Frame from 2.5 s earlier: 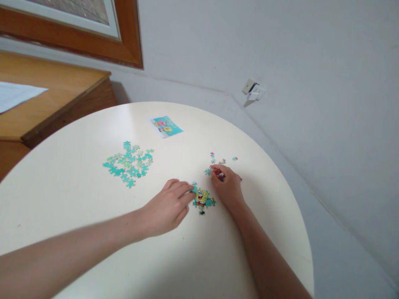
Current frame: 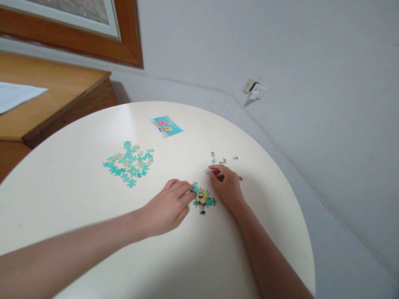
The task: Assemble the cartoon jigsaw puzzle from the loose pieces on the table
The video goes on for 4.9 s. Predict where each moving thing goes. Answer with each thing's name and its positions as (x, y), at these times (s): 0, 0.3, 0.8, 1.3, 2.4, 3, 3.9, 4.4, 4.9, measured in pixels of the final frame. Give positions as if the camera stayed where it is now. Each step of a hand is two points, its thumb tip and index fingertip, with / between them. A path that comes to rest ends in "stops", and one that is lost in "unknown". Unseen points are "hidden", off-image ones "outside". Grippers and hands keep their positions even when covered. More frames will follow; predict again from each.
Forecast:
turquoise and pink puzzle piece: (211, 169) (210, 170) (210, 169) (210, 169) (210, 170) (212, 169) (211, 168) (194, 180) (191, 182)
right hand: (212, 172)/(207, 168) (212, 172)/(208, 168) (212, 172)/(207, 168) (212, 172)/(208, 168) (212, 172)/(207, 169) (212, 172)/(209, 166) (213, 168)/(213, 166) (196, 179)/(193, 178) (194, 181)/(191, 182)

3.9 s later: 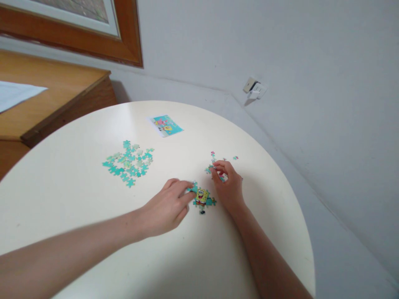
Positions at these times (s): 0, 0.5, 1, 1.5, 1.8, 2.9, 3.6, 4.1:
turquoise and pink puzzle piece: (211, 168) (194, 180) (190, 182) (190, 184) stops
right hand: (213, 168)/(213, 165) (196, 179)/(193, 178) (194, 180)/(191, 182) (193, 183)/(191, 185) (192, 183)/(190, 186) (192, 182)/(191, 180) (214, 166)/(213, 167) (210, 172)/(209, 168)

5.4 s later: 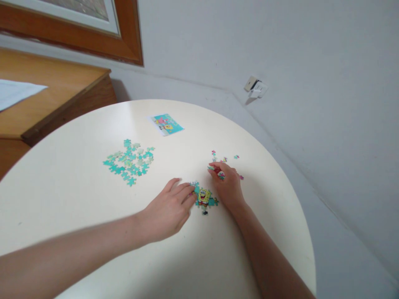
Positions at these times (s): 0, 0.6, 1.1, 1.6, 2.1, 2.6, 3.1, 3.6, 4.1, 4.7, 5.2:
left hand: (190, 206)/(196, 199) (190, 206)/(196, 199) (190, 204)/(203, 195) (190, 206)/(196, 200) stops
right hand: (210, 169)/(208, 166) (208, 172)/(205, 172) stops

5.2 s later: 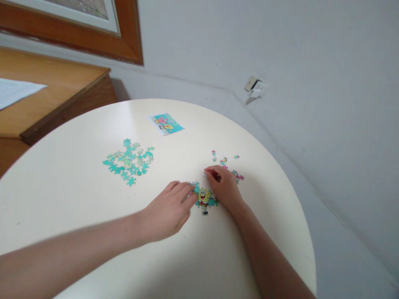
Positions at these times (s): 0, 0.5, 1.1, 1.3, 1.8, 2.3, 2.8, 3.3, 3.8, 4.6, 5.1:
turquoise puzzle piece: (205, 171) (205, 171) (205, 172) (205, 172) (205, 173) (205, 174) (205, 174) (203, 173) (200, 175) (202, 175) (196, 180)
right hand: (207, 172)/(203, 173) (206, 172)/(203, 174) (206, 172)/(202, 174) (206, 172)/(203, 174) (206, 173)/(203, 174) (206, 172)/(203, 174) (208, 171)/(203, 173) (208, 172)/(200, 170) (205, 173)/(198, 172) (205, 174)/(199, 174) (200, 177)/(194, 178)

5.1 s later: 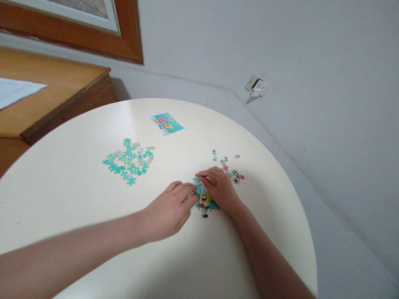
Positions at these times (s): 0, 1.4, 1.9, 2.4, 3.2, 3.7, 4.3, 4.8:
left hand: (189, 205)/(199, 203) (189, 206)/(198, 204) (189, 205)/(198, 204) (189, 205)/(198, 203) (189, 205)/(198, 203) (189, 205)/(198, 204) (188, 204)/(197, 200) (188, 196)/(195, 193)
right hand: (201, 177)/(194, 178) (201, 178)/(194, 179) (199, 179)/(194, 179) (200, 177)/(196, 177) (202, 178)/(195, 176) (201, 179)/(196, 178) (219, 166)/(216, 165) (230, 162)/(227, 161)

